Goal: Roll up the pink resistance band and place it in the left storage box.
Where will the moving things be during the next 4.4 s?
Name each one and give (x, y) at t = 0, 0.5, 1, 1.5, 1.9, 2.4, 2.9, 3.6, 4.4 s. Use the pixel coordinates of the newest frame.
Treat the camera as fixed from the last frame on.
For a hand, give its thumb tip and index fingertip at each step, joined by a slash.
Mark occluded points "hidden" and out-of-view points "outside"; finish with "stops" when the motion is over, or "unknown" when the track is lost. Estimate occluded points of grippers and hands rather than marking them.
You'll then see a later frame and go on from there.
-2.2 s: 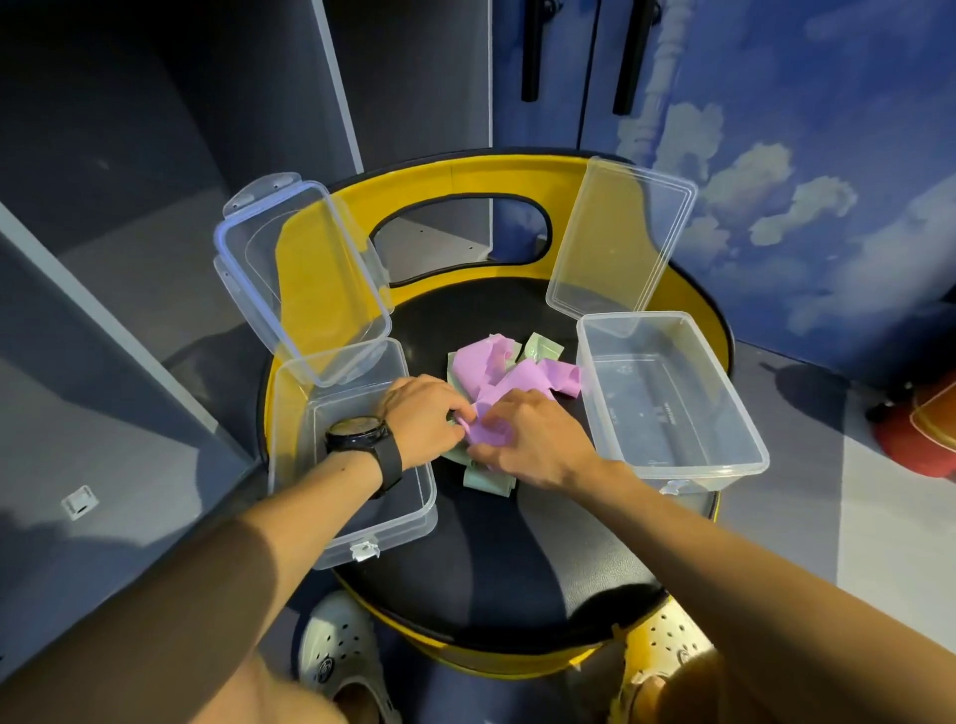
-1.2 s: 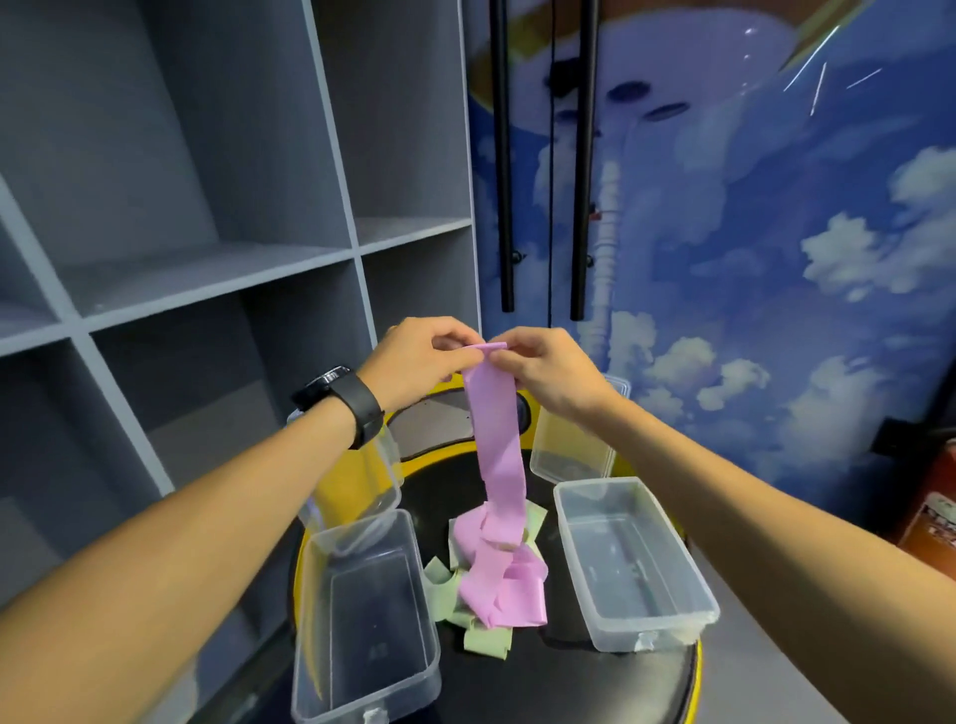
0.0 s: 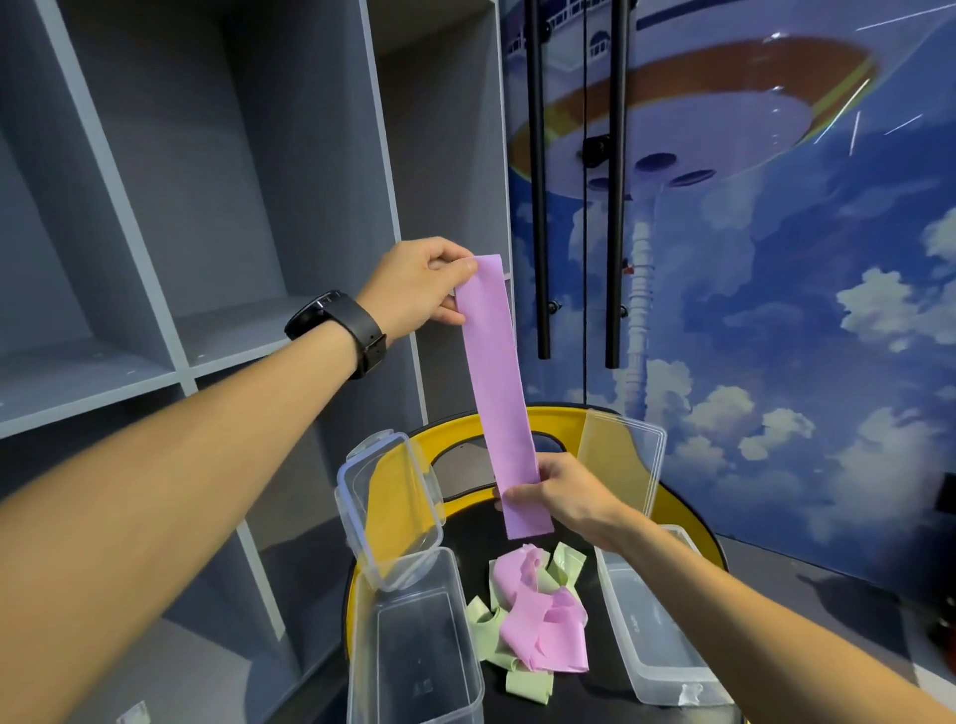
pink resistance band: (502, 397) (498, 406) (501, 405) (500, 408) (484, 418) (513, 449) (516, 462) (525, 561) (525, 571)
left hand: (471, 260)/(477, 262) (465, 265)/(470, 266) (463, 263)/(468, 262) (463, 271)/(466, 268) (478, 298)/(484, 295) (496, 327)/(505, 324) (498, 358)/(512, 345) (507, 493)/(520, 479) (514, 525)/(521, 512)
right hand: (500, 494)/(500, 485) (505, 531)/(502, 517) (511, 535)/(507, 522) (510, 543)/(508, 528) (508, 383)/(512, 364) (513, 327)/(507, 325) (525, 352)/(518, 349) (532, 493)/(531, 487) (535, 522)/(533, 517)

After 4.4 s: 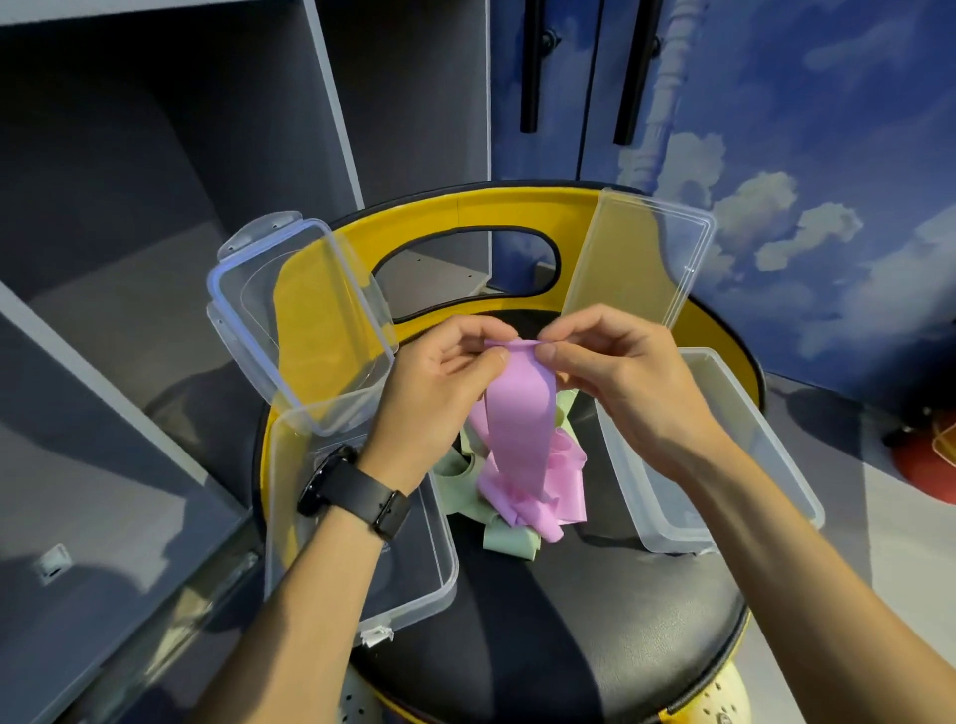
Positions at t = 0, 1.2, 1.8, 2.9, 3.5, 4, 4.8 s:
pink resistance band: (521, 425) (536, 429) (530, 422) (546, 416) (539, 395) stops
left hand: (503, 356)/(517, 336) (520, 347)/(530, 328) (517, 346)/(527, 322) (536, 346)/(525, 298) (531, 345)/(533, 301) (530, 338)/(531, 310) (528, 347)/(529, 312)
right hand: (541, 351)/(538, 343) (559, 355)/(560, 343) (553, 347)/(548, 332) (560, 341)/(566, 322) (568, 332)/(561, 322) (564, 355)/(568, 307) (568, 355)/(572, 333)

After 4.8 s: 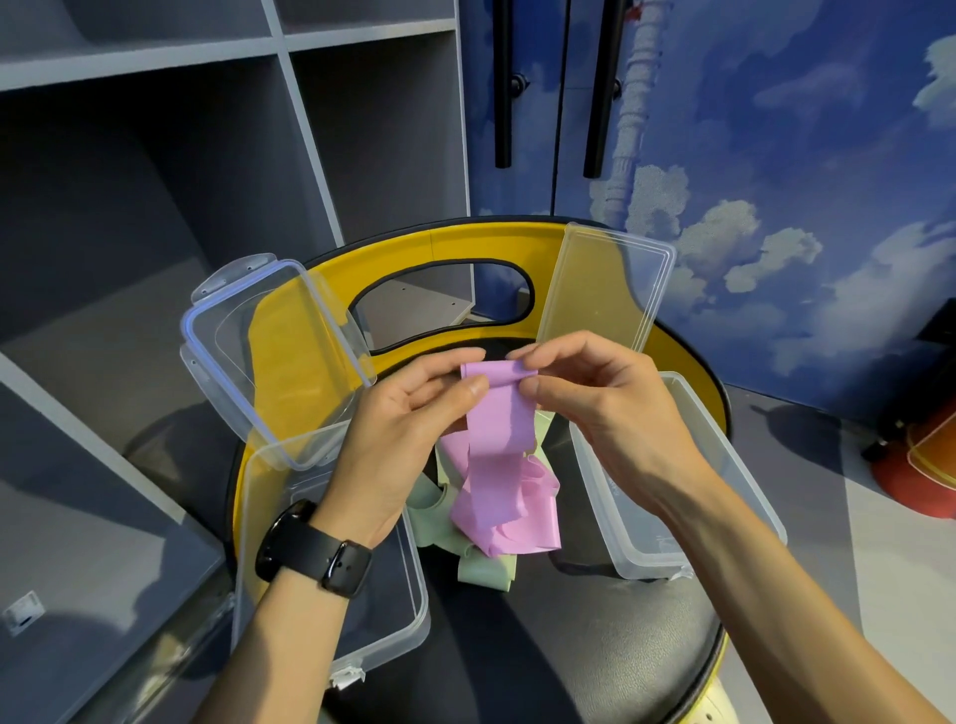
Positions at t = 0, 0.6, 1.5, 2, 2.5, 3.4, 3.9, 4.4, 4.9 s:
pink resistance band: (500, 425) (504, 425) (506, 428) (494, 425) (503, 426) (493, 404) (490, 398) (472, 406) (395, 454)
left hand: (483, 383)/(485, 350) (476, 397)/(482, 348) (481, 394)/(489, 363) (477, 396)/(479, 370) (489, 400)/(485, 365) (479, 401)/(482, 365) (475, 399)/(478, 365) (462, 411)/(466, 387) (402, 468)/(397, 445)
right hand: (524, 390)/(525, 369) (523, 387)/(517, 367) (519, 389)/(507, 375) (510, 408)/(502, 369) (515, 408)/(510, 379) (508, 405)/(509, 370) (514, 405)/(506, 378) (495, 407)/(493, 380) (404, 472)/(398, 430)

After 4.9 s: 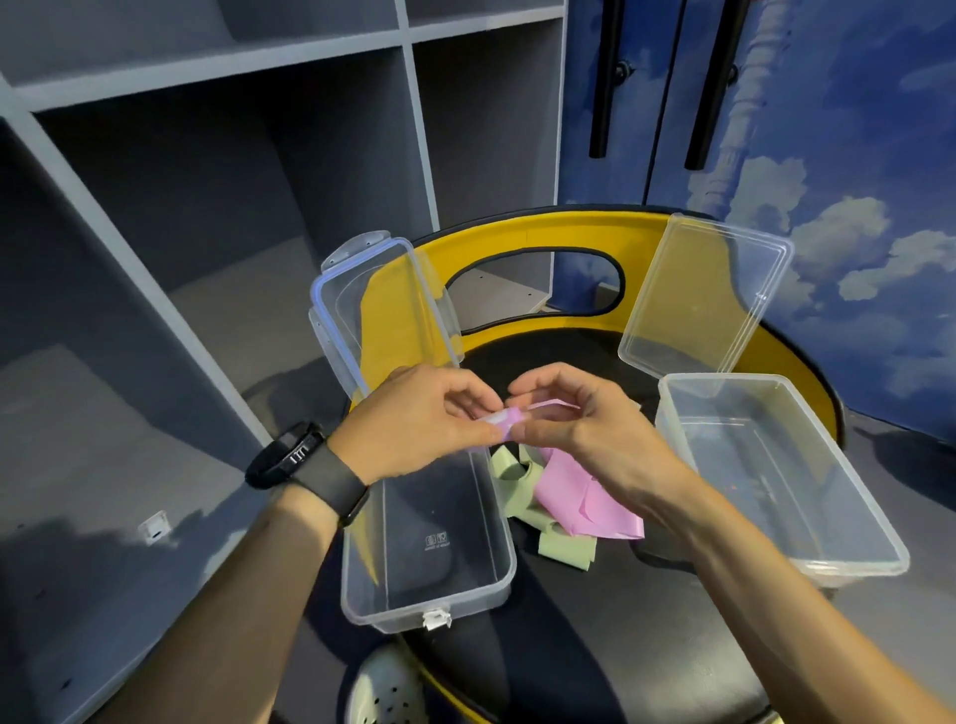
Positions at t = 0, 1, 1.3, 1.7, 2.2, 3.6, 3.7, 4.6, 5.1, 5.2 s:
pink resistance band: (508, 418) (415, 579) (417, 588) (418, 591) (418, 602) (418, 602) (418, 602) (418, 602) (418, 602) hidden
pink resistance band: (589, 502) (589, 502) (589, 502) (589, 502) (589, 502) (624, 440) (629, 427) (626, 283) (634, 258) (648, 237)
left hand: (512, 433)/(506, 411) (432, 562)/(419, 558) (437, 572)/(421, 568) (435, 574)/(419, 570) (462, 488)/(458, 498) (606, 395)/(603, 394) (614, 367)/(613, 366) (605, 170)/(609, 133) (551, 299)/(570, 255) (551, 305)/(573, 233)
right hand: (512, 436)/(509, 397) (466, 494)/(451, 473) (481, 484)/(472, 465) (492, 483)/(483, 464) (551, 449)/(542, 431) (625, 461)/(594, 431) (629, 459)/(588, 426) (618, 358)/(600, 361) (613, 212)/(595, 218) (610, 208)/(599, 211)

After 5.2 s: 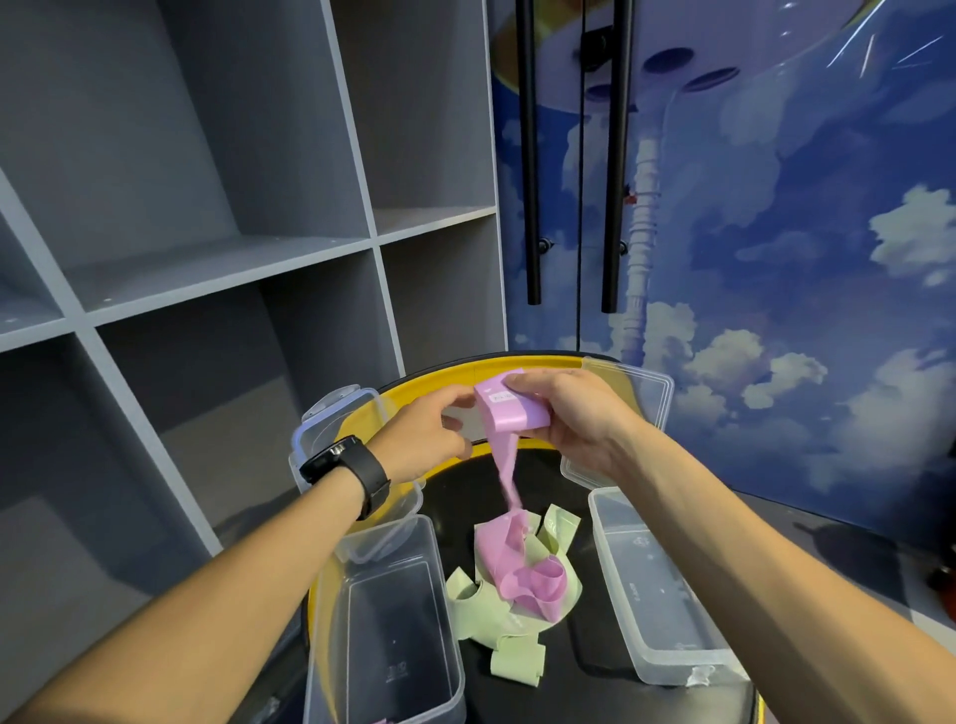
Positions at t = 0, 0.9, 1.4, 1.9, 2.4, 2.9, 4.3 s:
pink resistance band: (508, 418) (538, 423) (478, 434) (500, 412) (483, 386) (488, 396) (527, 577)
left hand: (474, 449)/(487, 395) (490, 343)/(503, 333) (490, 318)/(489, 319) (485, 274)/(494, 279) (457, 220)/(466, 222) (462, 245)/(473, 244) (492, 445)/(508, 430)
right hand: (503, 384)/(499, 384) (531, 367)/(517, 382) (485, 321)/(481, 324) (494, 367)/(493, 364) (486, 509)/(484, 499) (491, 513)/(487, 493) (537, 437)/(530, 432)

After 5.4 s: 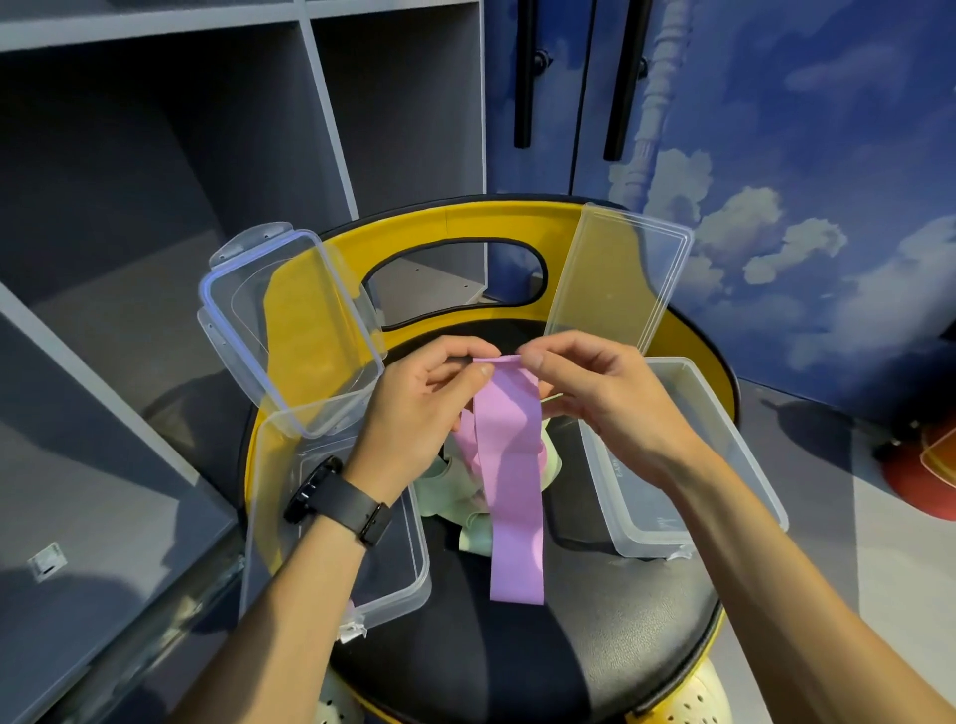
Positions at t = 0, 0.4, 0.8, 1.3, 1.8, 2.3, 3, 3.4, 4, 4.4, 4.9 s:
pink resistance band: (512, 475) (517, 476) (516, 477) (515, 478) (511, 474) (504, 469) (505, 466) (513, 452) (498, 440) (513, 429) (520, 424)
left hand: (483, 365)/(500, 351) (499, 374)/(506, 336) (491, 373)/(504, 356) (499, 378)/(507, 361) (494, 370)/(503, 348) (494, 377)/(502, 356) (487, 382)/(496, 356) (480, 369)/(485, 346) (482, 386)/(491, 361) (490, 383)/(494, 361) (493, 389)/(500, 357)
right hand: (528, 360)/(514, 361) (529, 360)/(521, 360) (523, 371)/(515, 363) (526, 368)/(519, 357) (525, 375)/(524, 361) (526, 367)/(513, 370) (525, 378)/(518, 360) (534, 376)/(530, 361) (534, 377)/(524, 369) (534, 388)/(530, 368) (530, 387)/(526, 368)

